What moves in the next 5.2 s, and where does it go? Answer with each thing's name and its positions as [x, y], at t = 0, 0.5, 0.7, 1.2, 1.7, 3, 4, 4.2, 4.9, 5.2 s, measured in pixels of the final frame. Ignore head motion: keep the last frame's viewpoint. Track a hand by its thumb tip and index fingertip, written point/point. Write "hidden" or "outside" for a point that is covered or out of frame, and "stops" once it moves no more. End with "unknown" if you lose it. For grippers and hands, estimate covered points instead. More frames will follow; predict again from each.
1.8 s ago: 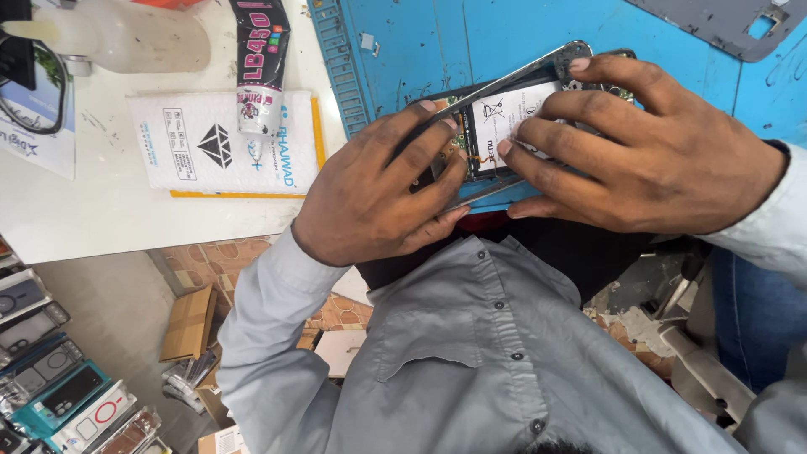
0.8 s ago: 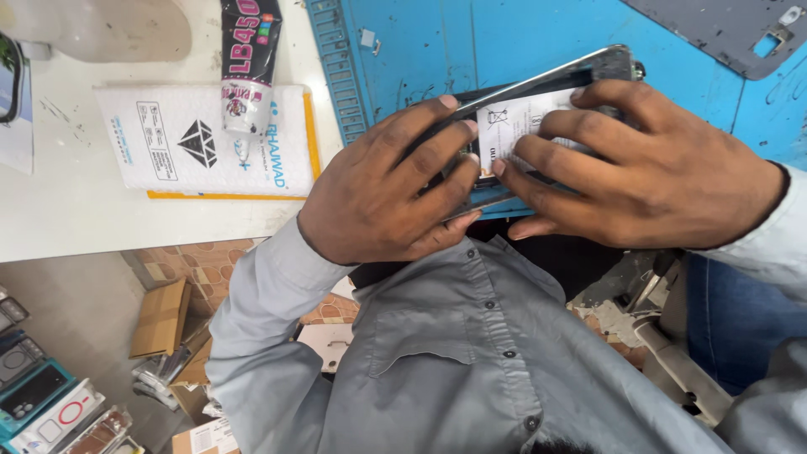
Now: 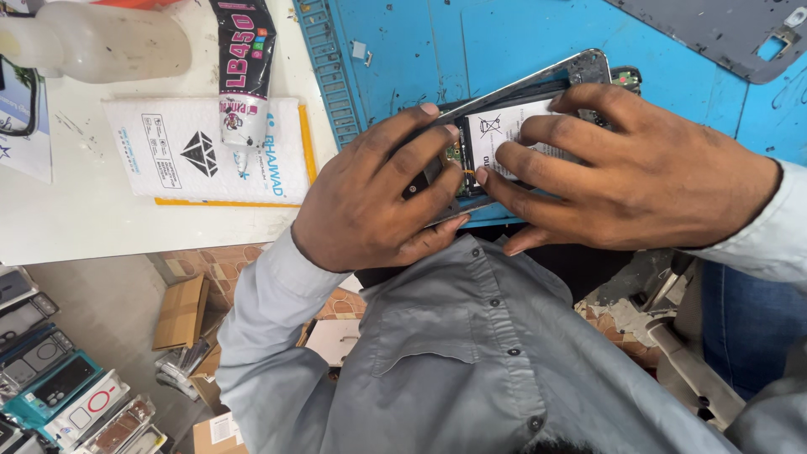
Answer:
phone rear frame with silver-blue rim: [504, 136] [503, 136] [503, 135] [501, 136] [505, 139] [520, 139] [506, 142] [506, 140] [502, 147] [500, 148]
right hand: [526, 253]/[494, 163] [523, 251]/[496, 162] [521, 254]/[489, 163] [522, 253]/[494, 160] [524, 213]/[504, 170] [515, 184]/[502, 172] [526, 202]/[508, 152] [518, 259]/[495, 171] [529, 252]/[491, 166] [525, 252]/[488, 166]

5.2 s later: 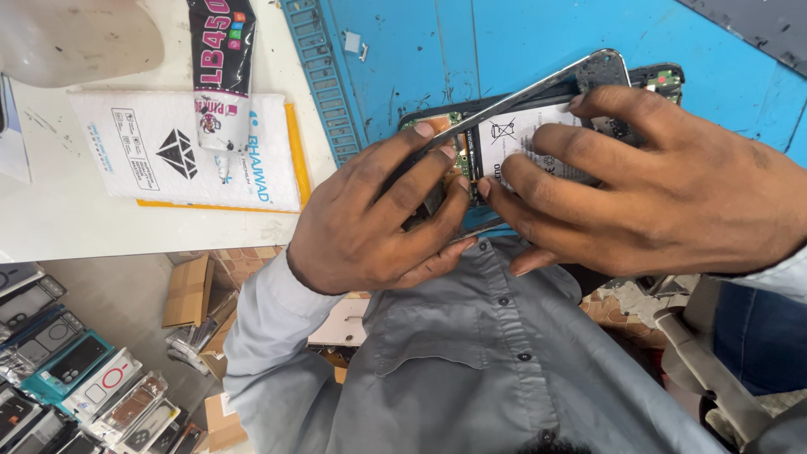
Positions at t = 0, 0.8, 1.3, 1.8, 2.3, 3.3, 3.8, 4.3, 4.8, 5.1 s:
phone rear frame with silver-blue rim: [511, 149] [508, 145] [512, 147] [530, 139] [538, 134] [549, 133] [550, 145] [547, 207] [539, 187] [535, 201]
left hand: [469, 236]/[457, 188] [466, 225]/[451, 180] [475, 229]/[456, 174] [480, 227]/[458, 168] [484, 220]/[472, 162] [476, 205]/[497, 151] [472, 214]/[473, 166] [466, 256]/[484, 267] [453, 215]/[468, 233] [442, 208]/[459, 220]
right hand: [535, 263]/[497, 170] [533, 262]/[497, 168] [549, 256]/[499, 164] [562, 248]/[514, 155] [557, 245]/[530, 147] [605, 189]/[652, 46] [596, 202]/[627, 91] [665, 188]/[686, 78] [590, 138]/[589, 23] [578, 141]/[573, 52]

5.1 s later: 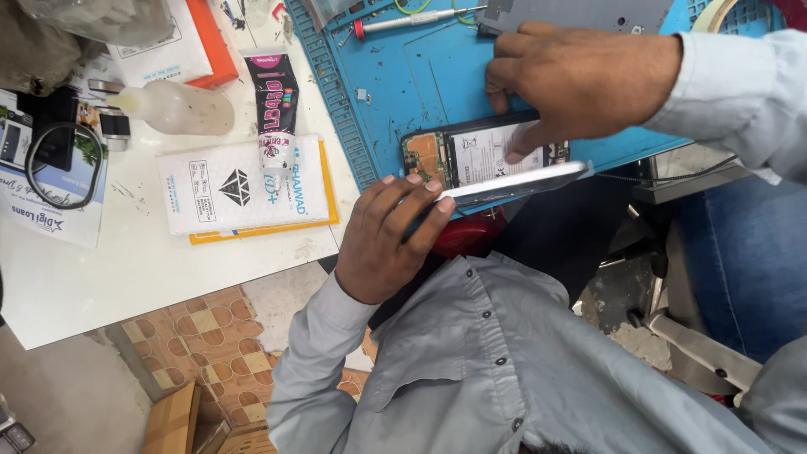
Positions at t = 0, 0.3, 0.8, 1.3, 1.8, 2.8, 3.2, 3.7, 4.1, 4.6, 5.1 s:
phone rear frame with silver-blue rim: [498, 187] [495, 168] [500, 193] [525, 211] [530, 211] [522, 210] [523, 213] [518, 213] [514, 203] [489, 159] [482, 164]
left hand: [434, 214]/[449, 204] [438, 208]/[435, 169] [447, 224]/[458, 210] [473, 259]/[482, 235] [481, 253]/[487, 232] [481, 259]/[493, 228] [486, 260]/[491, 235] [483, 262]/[488, 233] [476, 253]/[480, 228] [441, 184]/[433, 131] [469, 270]/[444, 242]
right hand: [518, 154]/[498, 101] [494, 137]/[493, 97] [503, 145]/[450, 138] [512, 145]/[468, 148] [546, 162]/[510, 166] [548, 153]/[508, 152] [542, 148]/[500, 146] [535, 143]/[491, 143] [562, 148]/[536, 94] [540, 202]/[522, 96] [521, 201]/[505, 103]

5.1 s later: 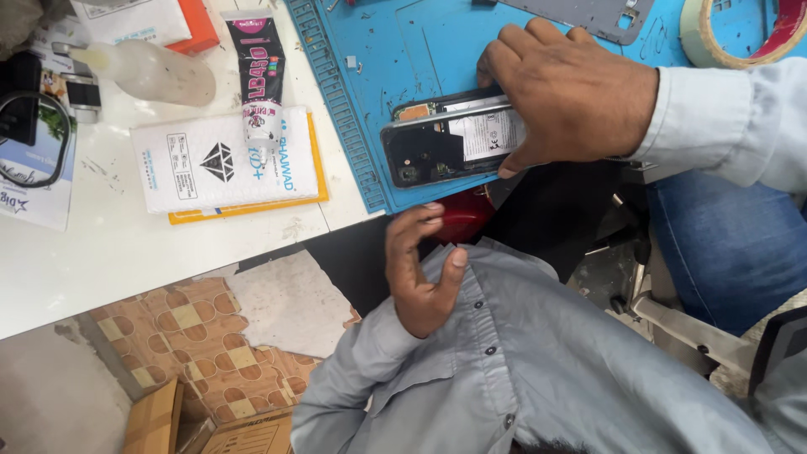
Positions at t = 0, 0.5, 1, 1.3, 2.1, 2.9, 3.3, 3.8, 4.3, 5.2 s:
opened smartphone body with white battery: [473, 132] [473, 132] [473, 133] [475, 145] [441, 246] [442, 282] [455, 256] [456, 263] [467, 267] [467, 273]
phone rear frame with silver-blue rim: [473, 141] [474, 137] [474, 144] [476, 152] [436, 227] [442, 257] [443, 271] [440, 291] [455, 293] [454, 296]
left hand: [460, 248]/[435, 219] [489, 238]/[477, 205] [480, 246]/[466, 215] [463, 247]/[448, 220] [371, 252]/[417, 189] [393, 282]/[425, 229] [385, 264]/[435, 222] [383, 265]/[429, 230] [448, 303]/[440, 253] [472, 302]/[445, 252]
right hand: [513, 179]/[496, 78] [511, 175]/[490, 71] [509, 179]/[497, 86] [513, 163]/[498, 110] [464, 252]/[463, 223] [480, 259]/[490, 244] [478, 306]/[486, 280] [471, 306]/[464, 299] [477, 277]/[492, 242] [469, 298]/[489, 251]

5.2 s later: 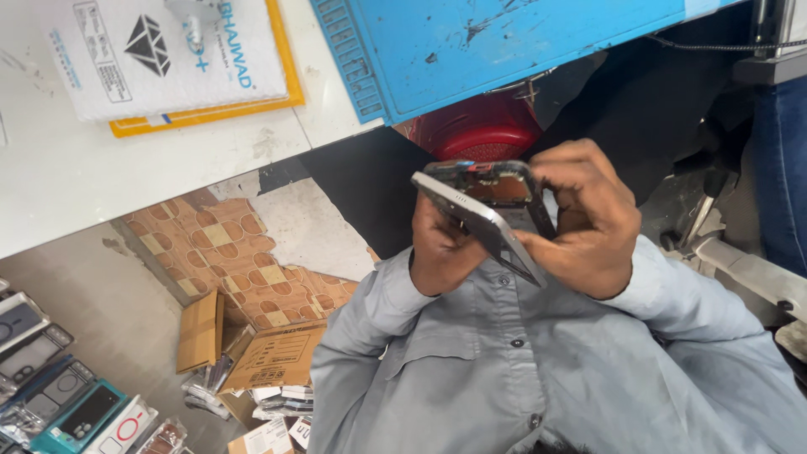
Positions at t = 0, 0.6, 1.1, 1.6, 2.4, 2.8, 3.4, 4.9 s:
opened smartphone body with white battery: [498, 199] [490, 195] [477, 221] [471, 218] [490, 193] [499, 220] [482, 215] [519, 237]
phone rear frame with silver-blue rim: [479, 227] [470, 236] [455, 256] [446, 249] [463, 220] [477, 207] [467, 198] [515, 196]
left hand: [502, 234]/[472, 171] [488, 205]/[468, 177] [486, 229]/[459, 204] [477, 226]/[459, 205] [469, 211]/[461, 190] [484, 200]/[474, 174] [457, 191]/[459, 162] [527, 212]/[512, 188]
right hand: [499, 230]/[531, 170] [487, 240]/[513, 170] [497, 237]/[504, 195] [493, 234]/[498, 203] [502, 218]/[498, 179] [514, 198]/[507, 161] [496, 201]/[494, 151] [534, 211]/[533, 168]

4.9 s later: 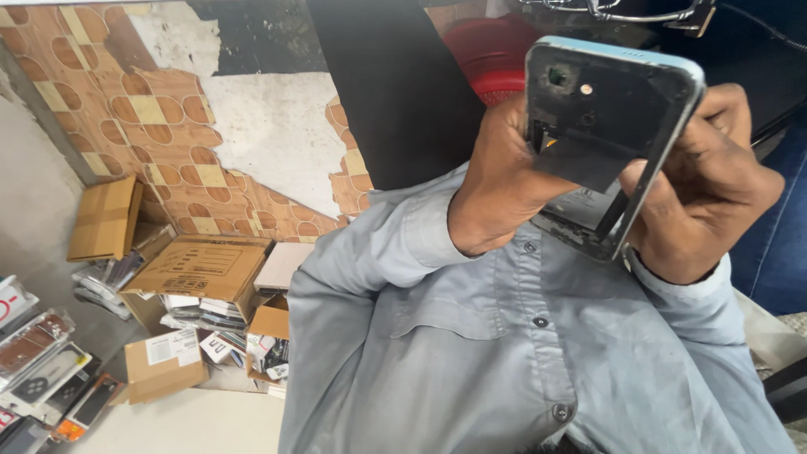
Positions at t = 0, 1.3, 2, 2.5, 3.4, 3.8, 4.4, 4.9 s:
opened smartphone body with white battery: [588, 195] [585, 194] [583, 192] [600, 171] [598, 182] [586, 188] [578, 185] [575, 185]
phone rear frame with silver-blue rim: [601, 146] [598, 147] [598, 145] [616, 139] [619, 143] [607, 151] [590, 151] [588, 150]
left hand: [610, 168]/[599, 135] [601, 158]/[595, 131] [598, 156]/[594, 133] [577, 140]/[600, 102] [572, 146]/[598, 106] [566, 135]/[593, 101] [548, 135]/[576, 114] [550, 133]/[577, 111]
right hand: [623, 169]/[640, 117] [627, 171]/[643, 122] [630, 166]/[648, 113] [659, 134]/[663, 110] [676, 138]/[673, 117] [660, 140]/[662, 112] [650, 137]/[651, 111] [643, 130]/[648, 106]

